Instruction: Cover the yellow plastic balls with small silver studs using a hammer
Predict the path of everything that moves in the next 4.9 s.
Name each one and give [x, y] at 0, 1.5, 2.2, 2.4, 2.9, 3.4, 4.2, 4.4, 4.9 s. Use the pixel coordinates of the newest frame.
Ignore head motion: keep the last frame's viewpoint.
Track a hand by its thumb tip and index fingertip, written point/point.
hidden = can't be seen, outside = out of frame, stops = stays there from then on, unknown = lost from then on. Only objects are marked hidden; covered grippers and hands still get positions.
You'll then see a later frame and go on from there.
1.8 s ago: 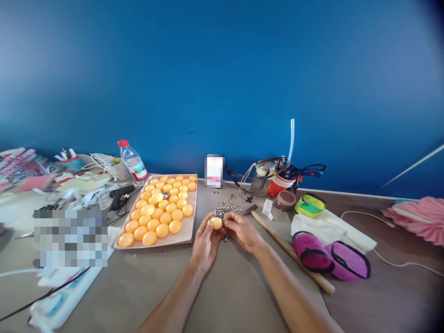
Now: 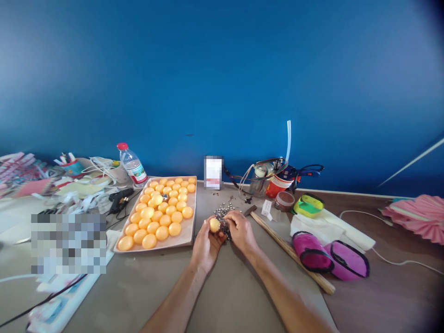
right hand: [228, 220]/[223, 221] [221, 225]/[222, 227] [221, 227]/[224, 227] [224, 222]/[225, 223] [229, 225]/[225, 226] stops

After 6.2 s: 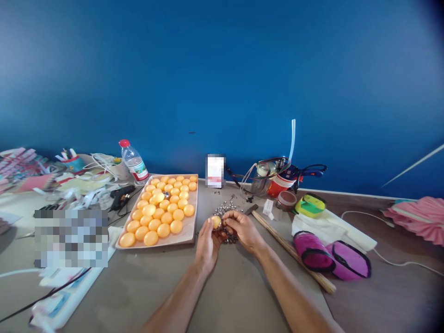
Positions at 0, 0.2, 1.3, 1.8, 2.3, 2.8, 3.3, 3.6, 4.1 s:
right hand: [225, 220]/[225, 219] [224, 220]/[225, 220] [223, 226]/[226, 225] [222, 225]/[226, 225] [230, 224]/[224, 221] [230, 218]/[227, 221] [231, 213]/[231, 216] [230, 213]/[230, 217] [224, 220]/[225, 222]

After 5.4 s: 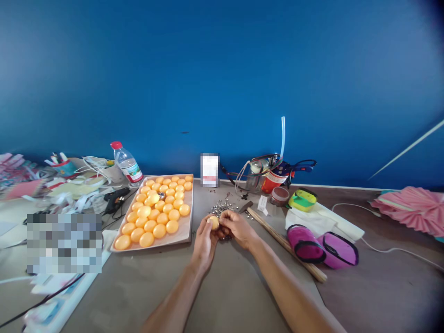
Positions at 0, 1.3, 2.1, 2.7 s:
yellow ball with silver studs: [213, 222] [207, 223] [204, 223] [208, 223]
hammer with wooden handle: [282, 242] [278, 242] [255, 221] [229, 240]
left hand: [213, 219]/[216, 216] [200, 215]/[213, 220] stops
right hand: [219, 218]/[223, 220] [267, 229]/[265, 223] [257, 215]/[252, 214] [233, 241]/[233, 247]

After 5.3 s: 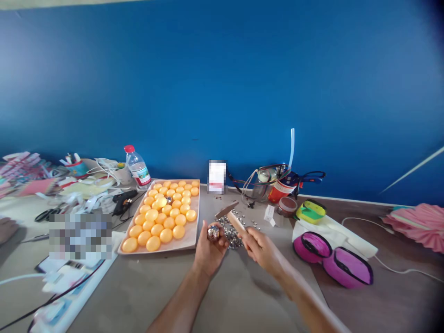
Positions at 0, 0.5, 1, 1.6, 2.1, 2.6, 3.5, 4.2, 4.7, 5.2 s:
hammer with wooden handle: hidden [240, 241] [243, 237] [244, 237] [243, 240] [246, 237] [263, 229] [280, 239] stops
left hand: [208, 222]/[219, 227] [208, 221]/[221, 229] [205, 221]/[219, 226] [210, 221]/[219, 223] [212, 222]/[218, 224] [212, 223]/[216, 222] [213, 223]/[219, 221] [215, 224]/[221, 224] stops

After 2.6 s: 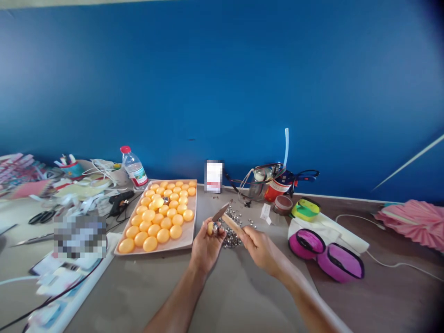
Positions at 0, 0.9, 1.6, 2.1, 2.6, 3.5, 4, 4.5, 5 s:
yellow ball with silver studs: [213, 228] [215, 229] [216, 231] [216, 231] [217, 232] [218, 230] [220, 229] [225, 230] [226, 233]
hammer with wooden handle: [242, 235] [259, 227] [276, 237] stops
left hand: [209, 222]/[213, 221] [210, 222]/[216, 220] [212, 223]/[218, 223] [212, 223]/[218, 223] [213, 224]/[220, 224] [215, 225]/[220, 222] [214, 222]/[222, 219] [219, 225]/[229, 234] [223, 227]/[231, 232]
right hand: [240, 235]/[247, 246] [255, 224]/[252, 222] [261, 225]/[259, 221] [243, 229]/[239, 220] [237, 234]/[232, 235] [244, 228]/[244, 230] [239, 229]/[239, 231] [232, 235]/[232, 238] [231, 236]/[232, 240]

